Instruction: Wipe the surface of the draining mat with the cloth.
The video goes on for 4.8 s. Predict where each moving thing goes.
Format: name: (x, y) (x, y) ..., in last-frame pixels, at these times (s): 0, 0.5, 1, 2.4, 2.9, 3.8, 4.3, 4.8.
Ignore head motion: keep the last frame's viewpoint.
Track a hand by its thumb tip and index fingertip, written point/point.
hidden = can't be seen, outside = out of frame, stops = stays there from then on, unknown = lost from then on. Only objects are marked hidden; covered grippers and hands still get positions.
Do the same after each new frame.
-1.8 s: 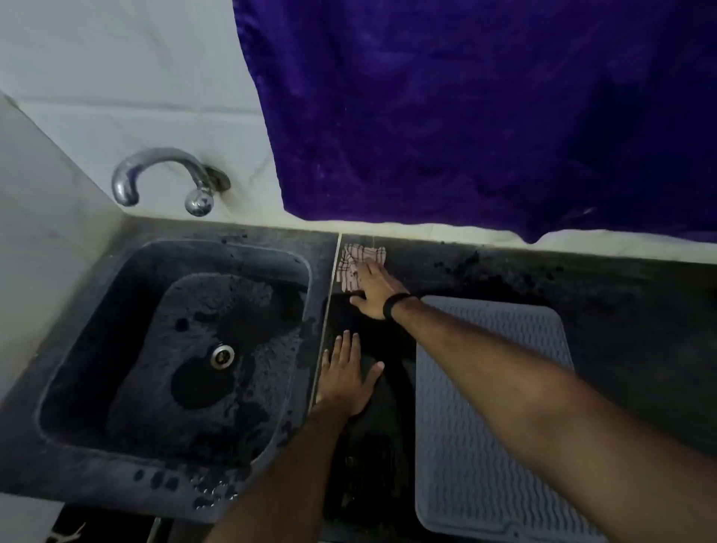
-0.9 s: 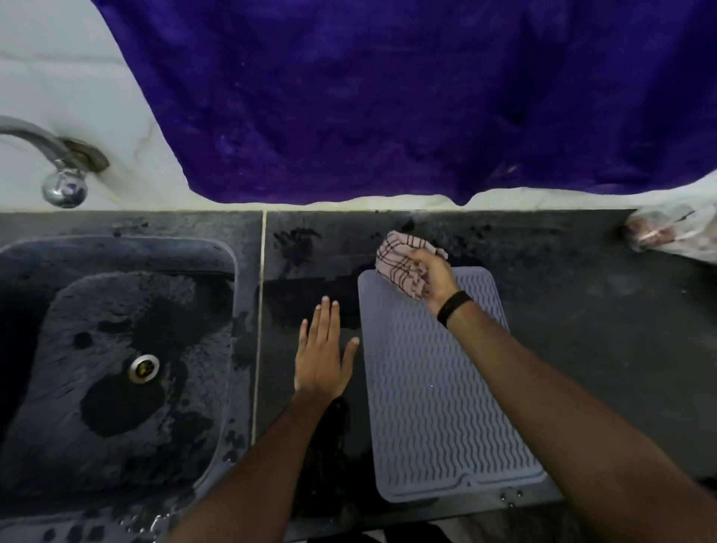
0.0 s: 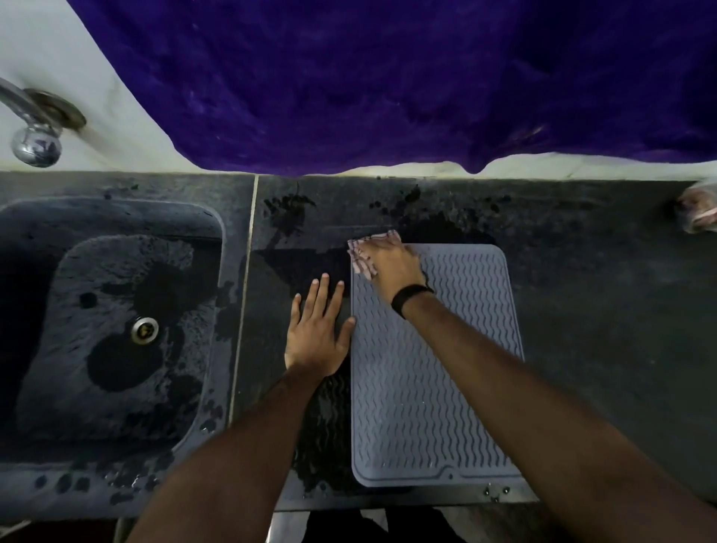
pink checkered cloth: (372, 253) (380, 298) (381, 321) (371, 356) (374, 345) (380, 431) (375, 423) (387, 473)
right hand: (378, 272)/(361, 238) (383, 305)/(369, 276) (384, 337)/(370, 309) (377, 360)/(368, 335) (374, 347)/(368, 326) (381, 435)/(372, 400) (375, 445)/(373, 396) (389, 475)/(381, 441)

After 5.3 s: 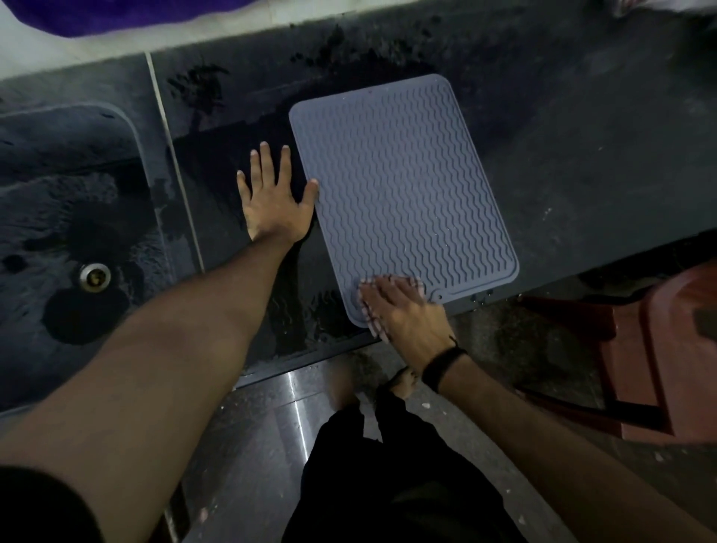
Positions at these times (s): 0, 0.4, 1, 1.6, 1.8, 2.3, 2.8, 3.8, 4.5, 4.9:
pink checkered cloth: (387, 303) (351, 245) (374, 277) (385, 306) (361, 243) (388, 316) (375, 279) (361, 195) (346, 170) (336, 157)
right hand: (385, 312)/(370, 285) (355, 261)/(341, 222) (381, 288)/(366, 257) (387, 306)/(372, 283) (358, 260)/(352, 223) (395, 320)/(373, 292) (379, 289)/(363, 259) (363, 202)/(347, 177) (350, 179)/(332, 150) (335, 172)/(319, 144)

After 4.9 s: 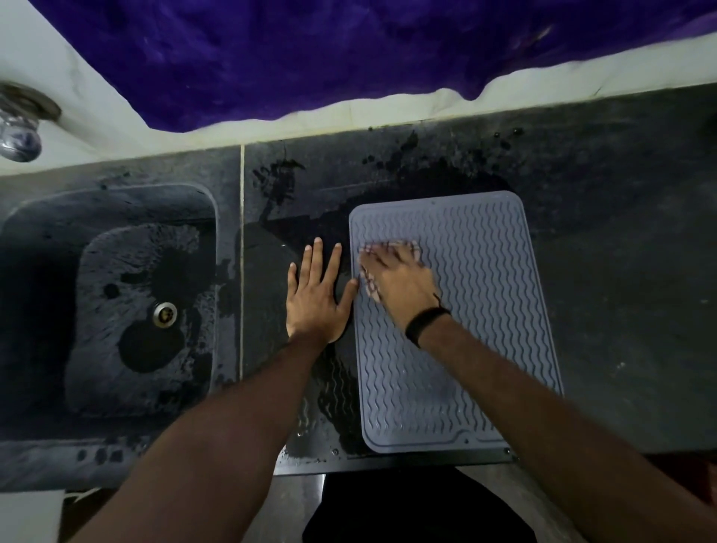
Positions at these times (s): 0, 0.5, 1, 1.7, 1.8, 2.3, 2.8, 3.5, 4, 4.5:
pink checkered cloth: (383, 268) (372, 220) (385, 230) (398, 271) (391, 244) (402, 367) (400, 378) (404, 417) (394, 392) (403, 439)
left hand: (351, 278)/(333, 245) (352, 277)/(333, 243) (351, 278)/(333, 245) (352, 279)/(333, 245) (352, 278)/(334, 245) (354, 281)/(333, 246) (358, 283)/(334, 246) (364, 287)/(334, 246) (369, 292)/(333, 246) (369, 293)/(334, 247)
right hand: (379, 283)/(369, 251) (375, 226)/(360, 205) (388, 247)/(373, 211) (396, 282)/(390, 248) (392, 256)/(387, 221) (395, 387)/(393, 342) (393, 396)/(393, 351) (398, 430)/(392, 386) (388, 413)/(388, 363) (403, 447)/(394, 407)

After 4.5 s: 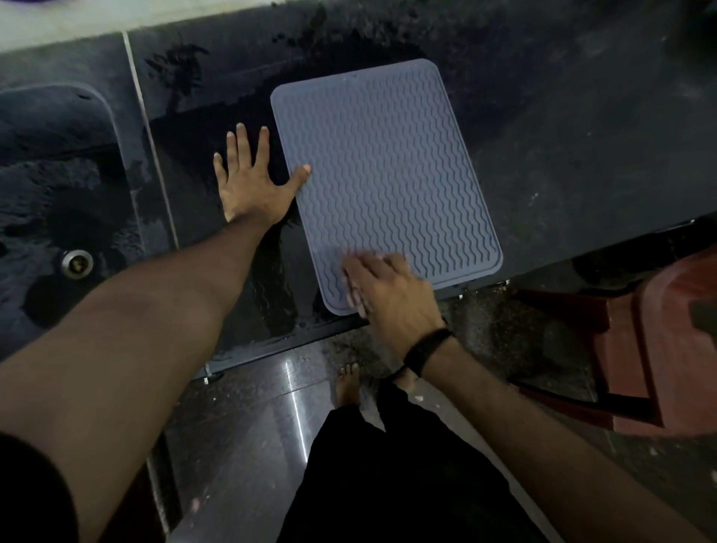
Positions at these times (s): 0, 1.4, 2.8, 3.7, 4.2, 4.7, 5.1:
pink checkered cloth: (364, 283) (375, 232) (364, 238) (336, 230) (322, 233) (345, 282) (349, 237)
left hand: (306, 167)/(260, 131) (306, 167)/(260, 131) (305, 165)/(260, 132) (297, 161)/(260, 132) stops
right hand: (365, 290)/(350, 257) (377, 248)/(371, 209) (366, 253)/(357, 211) (332, 258)/(322, 211) (324, 243)/(310, 209) (355, 295)/(334, 262) (352, 256)/(339, 215)

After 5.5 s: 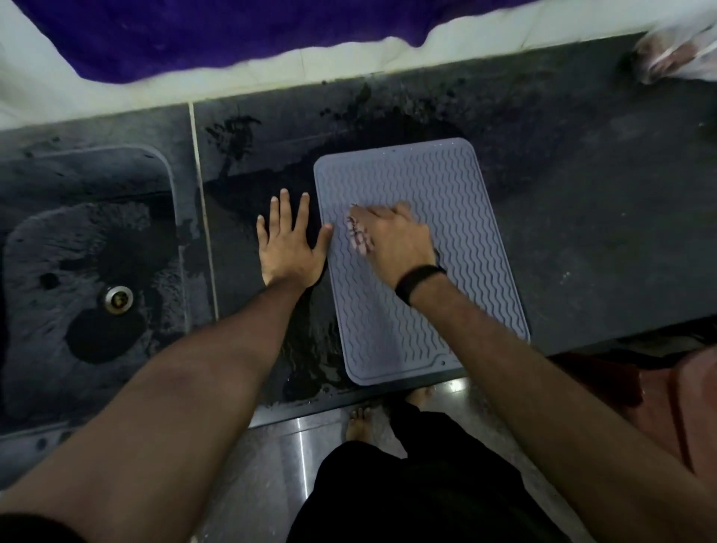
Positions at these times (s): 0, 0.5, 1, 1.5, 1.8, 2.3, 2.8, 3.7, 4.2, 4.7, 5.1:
pink checkered cloth: (365, 232) (377, 271) (363, 237) (339, 189) (343, 191) (350, 208) (368, 200) (382, 276) (393, 331) (391, 324) (397, 342)
left hand: (328, 224)/(300, 196) (326, 224)/(300, 196) (322, 224)/(300, 195) (323, 222)/(300, 194) (322, 221)/(300, 193) (322, 223)/(299, 195) (323, 224)/(300, 195) (330, 226)/(300, 195) (331, 228)/(301, 196) (341, 234)/(301, 196) (341, 234)/(301, 196)
right hand: (369, 240)/(361, 209) (375, 278)/(363, 252) (362, 255)/(345, 224) (340, 202)/(326, 174) (349, 196)/(331, 169) (354, 222)/(337, 193) (362, 218)/(356, 185) (381, 294)/(374, 254) (387, 355)/(378, 311) (380, 344)/(379, 302) (396, 360)/(392, 317)

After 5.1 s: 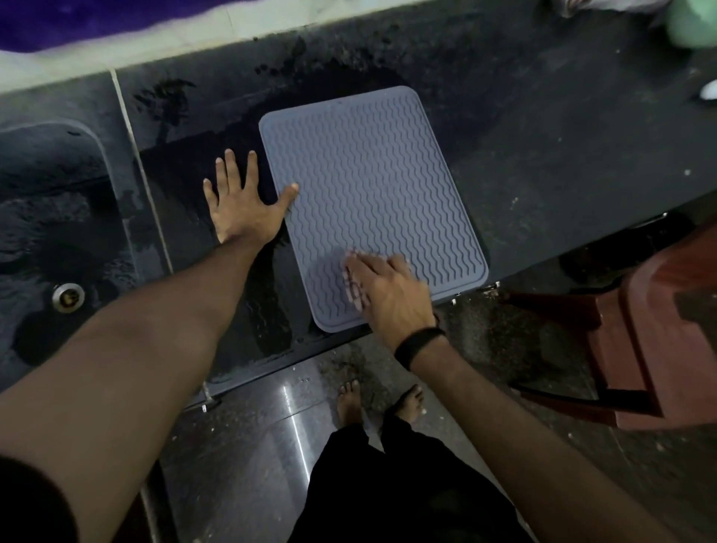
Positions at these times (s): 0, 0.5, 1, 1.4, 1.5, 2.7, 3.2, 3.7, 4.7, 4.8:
pink checkered cloth: (363, 280) (358, 269) (379, 321) (377, 316) (381, 326) (382, 291) (370, 228) (351, 210) stops
left hand: (294, 186)/(248, 156) (315, 223)/(281, 189) (315, 229)/(282, 200) (312, 228)/(282, 200) (311, 226)/(282, 199) (312, 226)/(282, 197) (312, 222)/(278, 195) (311, 222)/(279, 196) (307, 205)/(289, 174) (305, 204)/(289, 174)
right hand: (365, 298)/(355, 257) (342, 290)/(344, 254) (375, 338)/(366, 306) (371, 337)/(362, 303) (379, 348)/(368, 313) (385, 300)/(364, 273) (373, 250)/(356, 216) (354, 224)/(338, 192) (351, 234)/(333, 196) (348, 232)/(334, 197)

